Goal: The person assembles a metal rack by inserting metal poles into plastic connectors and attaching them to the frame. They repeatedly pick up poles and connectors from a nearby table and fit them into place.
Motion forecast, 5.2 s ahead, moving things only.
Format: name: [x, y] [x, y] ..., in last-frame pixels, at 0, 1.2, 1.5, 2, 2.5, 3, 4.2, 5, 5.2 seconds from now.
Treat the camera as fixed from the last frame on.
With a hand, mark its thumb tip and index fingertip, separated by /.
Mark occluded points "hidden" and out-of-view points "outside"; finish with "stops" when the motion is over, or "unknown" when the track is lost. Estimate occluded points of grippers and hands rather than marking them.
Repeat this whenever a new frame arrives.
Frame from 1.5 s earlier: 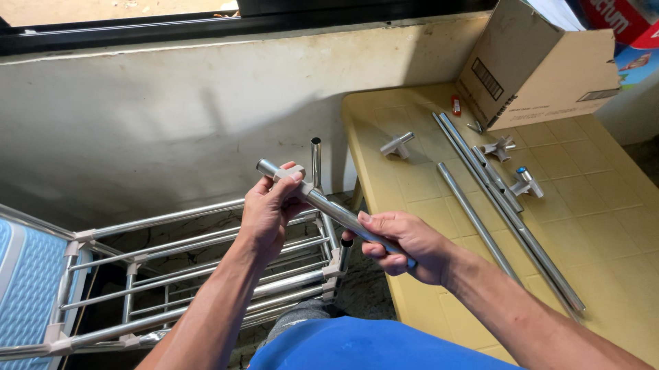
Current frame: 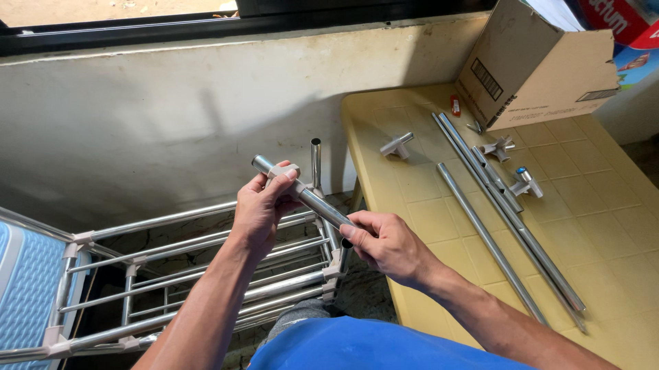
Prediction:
short metal pole: [345, 224] [279, 252] [215, 270] [93, 297] [59, 300] [57, 302] [54, 310] [52, 314] [53, 317]
plastic connector with metal stub: [284, 180] [199, 213] [126, 236] outside outside outside outside outside outside
left hand: [290, 173]/[291, 164] [172, 205]/[204, 202] [91, 235]/[132, 224] outside outside outside outside outside outside
right hand: [343, 229]/[351, 246] [272, 250]/[267, 266] [203, 271]/[214, 286] [84, 301]/[99, 291] [56, 301]/[74, 292] [51, 307]/[80, 305] [34, 315]/[66, 300] [60, 250]/[68, 300] [74, 244]/[82, 296]

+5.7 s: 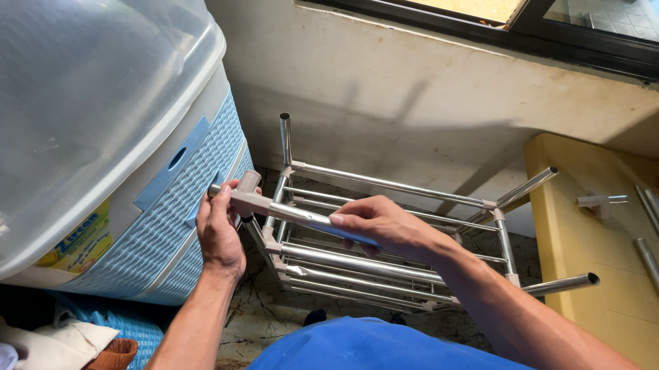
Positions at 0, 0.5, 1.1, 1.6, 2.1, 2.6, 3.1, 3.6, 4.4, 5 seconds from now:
short metal pole: [322, 224] [313, 221] [326, 189] [299, 173] [294, 158] [292, 155] [298, 153] [306, 134] [324, 123] [327, 118]
plastic connector with metal stub: [244, 197] [240, 181] [215, 183] [224, 201] [233, 198] [231, 196] [237, 191] [243, 182] [279, 177] [291, 174]
left hand: [224, 187]/[238, 180] [223, 164]/[228, 169] [205, 160]/[213, 163] [218, 177]/[227, 181] [227, 173]/[232, 178] [224, 173]/[227, 175] [255, 172]/[242, 169] [265, 164]/[244, 156] [280, 150]/[274, 158] [289, 144]/[291, 162]
right hand: [334, 216]/[335, 236] [322, 233]/[330, 247] [348, 203]/[346, 197] [324, 183]/[314, 167] [316, 157]/[311, 150] [315, 148]/[322, 155] [320, 140]/[320, 149] [331, 101]/[321, 103] [353, 72]/[346, 81] [345, 67]/[343, 72]

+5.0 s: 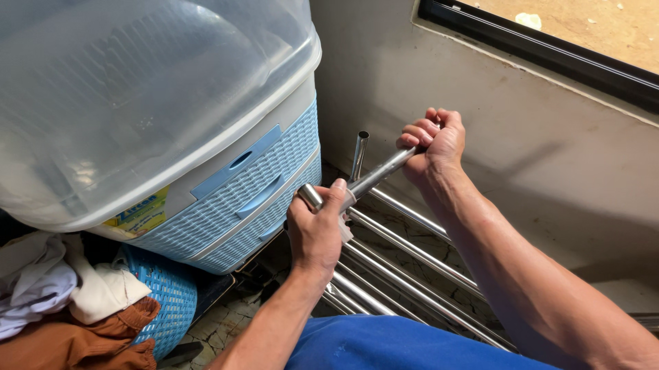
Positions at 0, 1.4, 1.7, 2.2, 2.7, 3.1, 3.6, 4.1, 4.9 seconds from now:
short metal pole: [394, 161] [361, 156] [354, 148] [362, 155] [360, 152] [366, 125] [406, 136] [395, 121] [395, 147]
plastic connector with metal stub: [332, 213] [297, 189] [293, 179] [300, 177] [296, 180] [296, 180] [337, 195] [328, 191] [332, 203]
left hand: [340, 183]/[338, 199] [303, 162]/[299, 177] [301, 148]/[300, 162] [308, 149]/[306, 163] [304, 150]/[307, 165] [297, 149]/[304, 162] [344, 164]/[354, 171] [334, 158]/[343, 170] [352, 177]/[352, 178]
right hand: [438, 108]/[433, 114] [382, 122]/[382, 133] [368, 157]/[373, 148] [373, 158]/[386, 161] [372, 164]/[370, 148] [413, 91]/[404, 89] [436, 87]/[414, 119] [407, 95]/[393, 102] [400, 118]/[393, 136]

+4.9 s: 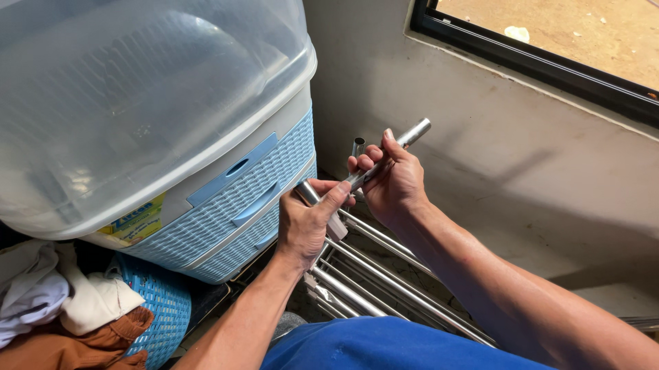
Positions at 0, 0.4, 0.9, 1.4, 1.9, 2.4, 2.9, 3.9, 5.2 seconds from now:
short metal pole: [386, 157] [386, 147] [382, 151] [382, 156] [376, 161] [379, 166] [379, 165] [324, 153] [333, 165]
plastic connector with metal stub: [326, 213] [330, 216] [332, 223] [333, 227] [327, 224] [324, 225] [328, 228] [282, 220] [288, 220]
left hand: [345, 187]/[345, 188] [340, 184]/[339, 196] [334, 189]/[346, 195] [339, 194]/[340, 202] [344, 197]/[338, 199] [346, 201]/[337, 201] [342, 198]/[339, 201] [265, 202]/[270, 206] [292, 209]/[271, 197]
right hand: [390, 129]/[384, 146] [389, 122]/[384, 141] [387, 125]/[379, 144] [383, 131]/[380, 149] [378, 133]/[373, 154] [377, 142]/[376, 163] [368, 141]/[380, 166] [317, 140]/[304, 155] [323, 161]/[311, 166]

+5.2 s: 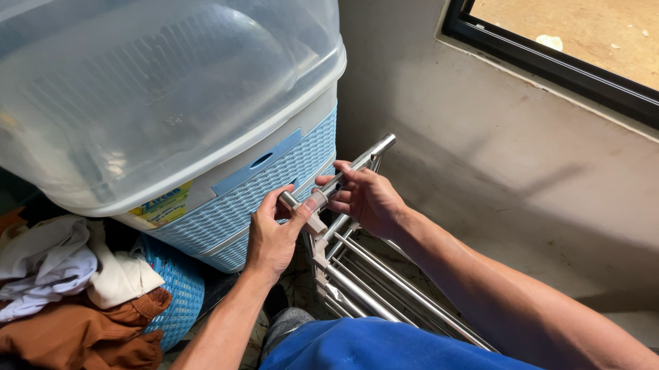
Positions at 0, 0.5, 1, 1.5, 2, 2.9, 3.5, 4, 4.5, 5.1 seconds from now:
short metal pole: [358, 164] [359, 167] [356, 166] [352, 165] [355, 165] [354, 177] [341, 181] [344, 183] [333, 182] [329, 185]
plastic connector with metal stub: [310, 214] [308, 218] [305, 217] [308, 215] [310, 216] [308, 223] [303, 237] [306, 241] [292, 241] [295, 236]
left hand: [315, 203]/[295, 190] [302, 196]/[303, 192] [297, 194]/[306, 193] [311, 207]/[297, 200] [313, 208]/[300, 191] [310, 216]/[299, 201] [297, 226]/[291, 215] [307, 230]/[294, 219] [306, 230]/[291, 220] [298, 224]/[303, 230]
right hand: [349, 160]/[337, 164] [371, 132]/[365, 155] [364, 131]/[366, 158] [356, 132]/[344, 148] [327, 186]/[322, 191] [325, 196]/[323, 206] [317, 204]/[315, 213] [313, 216]/[313, 221] [313, 215]/[312, 218] [308, 209]/[317, 218]

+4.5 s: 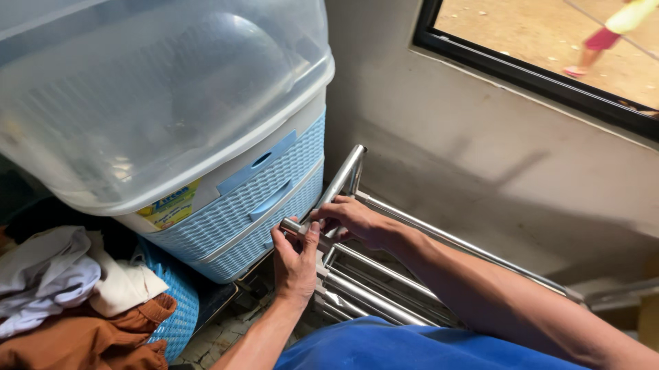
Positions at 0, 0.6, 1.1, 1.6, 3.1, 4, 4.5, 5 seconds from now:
short metal pole: [342, 177] [338, 179] [342, 183] [337, 182] [366, 186] [366, 186] [366, 186] hidden
plastic connector with metal stub: [310, 231] [311, 228] [310, 233] [305, 230] [329, 246] [329, 246] [329, 246] hidden
left hand: [316, 225]/[298, 218] [306, 220]/[310, 226] [305, 215]/[309, 230] [300, 215]/[313, 226] [420, 236]/[421, 215] [552, 327]/[537, 327] outside outside
right hand: [320, 212]/[318, 215] [316, 205]/[322, 214] [317, 211]/[326, 220] [311, 215]/[310, 224] [488, 266]/[489, 262] outside outside outside

